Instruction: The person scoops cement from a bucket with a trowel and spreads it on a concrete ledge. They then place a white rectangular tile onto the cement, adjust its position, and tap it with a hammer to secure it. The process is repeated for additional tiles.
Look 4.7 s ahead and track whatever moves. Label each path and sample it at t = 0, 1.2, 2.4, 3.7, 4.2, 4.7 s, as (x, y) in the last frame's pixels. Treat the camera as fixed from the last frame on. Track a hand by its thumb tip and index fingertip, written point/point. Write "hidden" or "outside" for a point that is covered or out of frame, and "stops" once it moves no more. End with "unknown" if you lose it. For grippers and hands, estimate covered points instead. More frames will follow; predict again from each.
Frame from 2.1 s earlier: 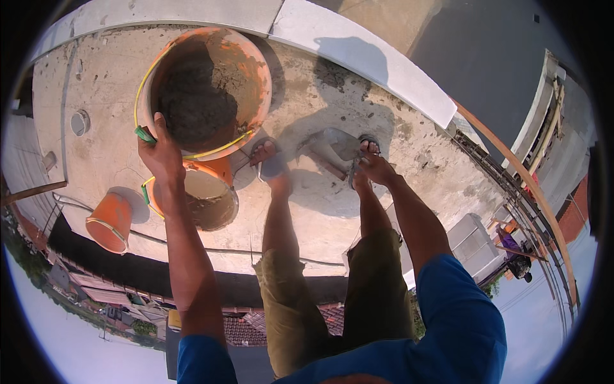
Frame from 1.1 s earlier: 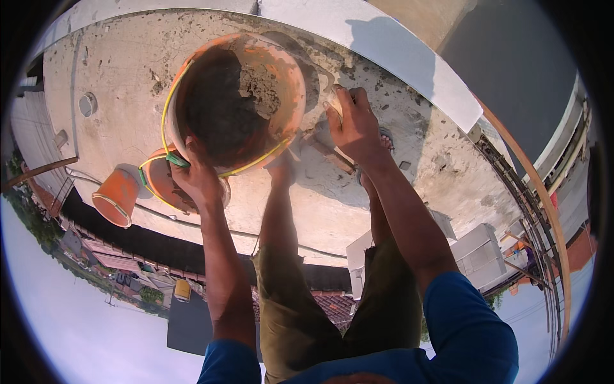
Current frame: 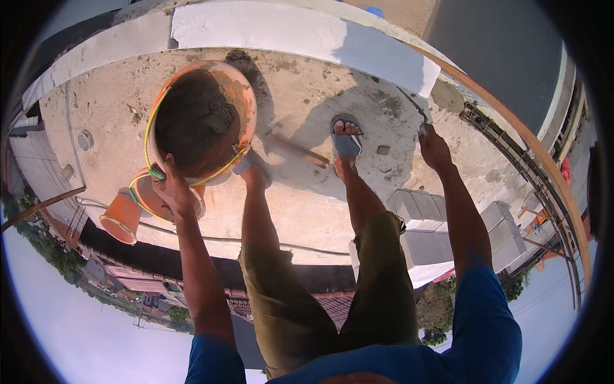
large orange cement bucket with yellow handle: (201, 123) (234, 134) (235, 131) (238, 121) (247, 120) (237, 140)
metal trowel: (416, 108) (279, 129) (274, 120) (282, 120) (259, 153) (329, 39)
left hand: (168, 154)/(169, 152) (207, 131)/(208, 128) (208, 124)/(211, 128) (205, 107)/(205, 107) (198, 126)/(209, 134) (192, 169)/(193, 168)
right hand: (418, 135)/(422, 126) (296, 127)/(296, 111) (287, 131)/(295, 122) (307, 148)/(305, 128) (296, 178)/(281, 157) (385, 79)/(360, 61)

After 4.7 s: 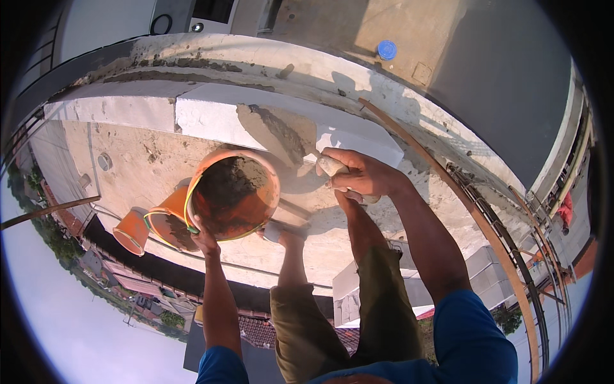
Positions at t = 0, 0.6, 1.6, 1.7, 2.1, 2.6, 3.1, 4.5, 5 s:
metal trowel: (293, 141) (400, 16) (284, 174) (272, 201) (346, 75) (317, 98) (303, 148) (268, 194) (429, 26)
left hand: (196, 216)/(197, 212) (198, 219)/(197, 217) (201, 204)/(203, 200) (202, 201)/(204, 198) (203, 205)/(205, 201) (201, 205)/(204, 205) (201, 198)/(201, 197) (189, 209)/(203, 203) (194, 212)/(202, 212)
right hand: (330, 182)/(321, 155) (388, 50)/(391, 44) (321, 207)/(316, 182) (309, 218)/(304, 195) (362, 112)/(372, 99) (350, 107)/(334, 93) (347, 166)/(340, 145) (323, 225)/(312, 198) (424, 61)/(425, 57)

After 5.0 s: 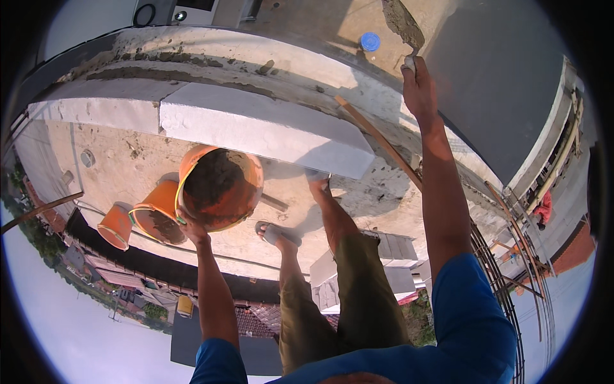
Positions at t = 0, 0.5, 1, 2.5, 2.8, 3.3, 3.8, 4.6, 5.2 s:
metal trowel: (408, 35) (340, 91) (235, 161) (424, 51) (331, 86) (256, 192) (232, 200) (366, 75) (304, 52)
left hand: (177, 210)/(184, 209) (177, 211)/(183, 210) (181, 200)/(190, 195) (174, 216)/(177, 213) (174, 211)/(181, 212) (180, 204)/(190, 199) (178, 197)/(195, 204) (176, 209)/(183, 206) (173, 207)/(185, 208)
right hand: (398, 70)/(400, 64) (352, 132)/(355, 120) (258, 184)/(254, 173) (425, 85)/(423, 81) (341, 106)/(345, 101) (285, 211)/(281, 194) (245, 220)/(239, 199) (382, 125)/(374, 113) (317, 87)/(324, 82)

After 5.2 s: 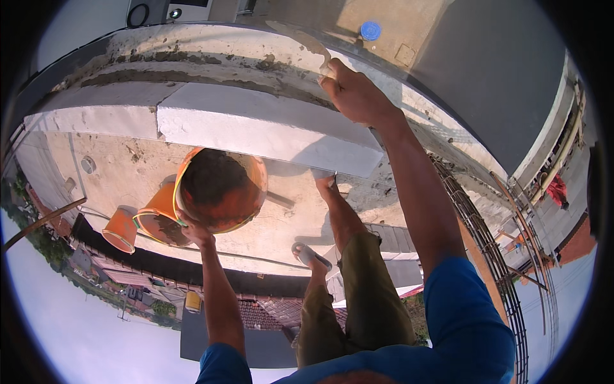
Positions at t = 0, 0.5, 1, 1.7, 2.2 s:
metal trowel: (310, 46) (240, 159) (229, 206) (362, 53) (288, 53)
left hand: (177, 210)/(190, 209) (184, 202)/(197, 200) (176, 192)/(192, 200) (179, 205)/(188, 200) (177, 210)/(188, 210)
right hand: (325, 84)/(332, 78) (269, 179)/(263, 167) (245, 233)/(243, 218) (378, 102)/(370, 88) (315, 95)/(314, 80)

